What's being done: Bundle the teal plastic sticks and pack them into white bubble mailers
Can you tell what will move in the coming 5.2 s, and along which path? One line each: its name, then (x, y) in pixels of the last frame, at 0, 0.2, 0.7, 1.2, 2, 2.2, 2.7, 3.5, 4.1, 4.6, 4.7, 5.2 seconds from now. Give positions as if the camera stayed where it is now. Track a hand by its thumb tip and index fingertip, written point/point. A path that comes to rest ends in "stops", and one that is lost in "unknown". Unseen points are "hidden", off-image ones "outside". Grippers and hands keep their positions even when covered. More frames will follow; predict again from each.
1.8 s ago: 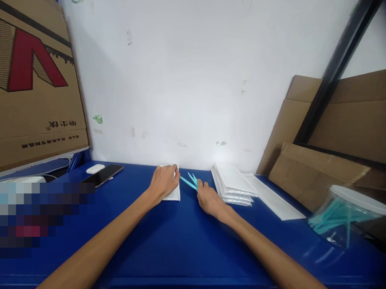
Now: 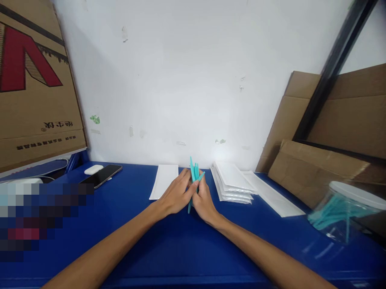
bundle of teal plastic sticks: (194, 183) (197, 183) (200, 179) (190, 183) (189, 191) (187, 190) (183, 184) (184, 184) (184, 187) stops
left hand: (198, 181)/(200, 179) (196, 178)/(202, 174) (203, 202)/(205, 184) (194, 196)/(194, 196) (201, 198)/(201, 197) (202, 190)/(200, 194) (193, 181)/(193, 188) (194, 177)/(196, 190) (190, 186)/(188, 193) (189, 187)/(193, 193) stops
right hand: (190, 182)/(190, 168) (192, 179)/(192, 167) (197, 171)/(197, 163) (188, 177)/(186, 177) (200, 167)/(197, 162) (200, 168)/(196, 161) (191, 173)/(189, 183) (192, 172)/(187, 178) (190, 175)/(187, 184) stops

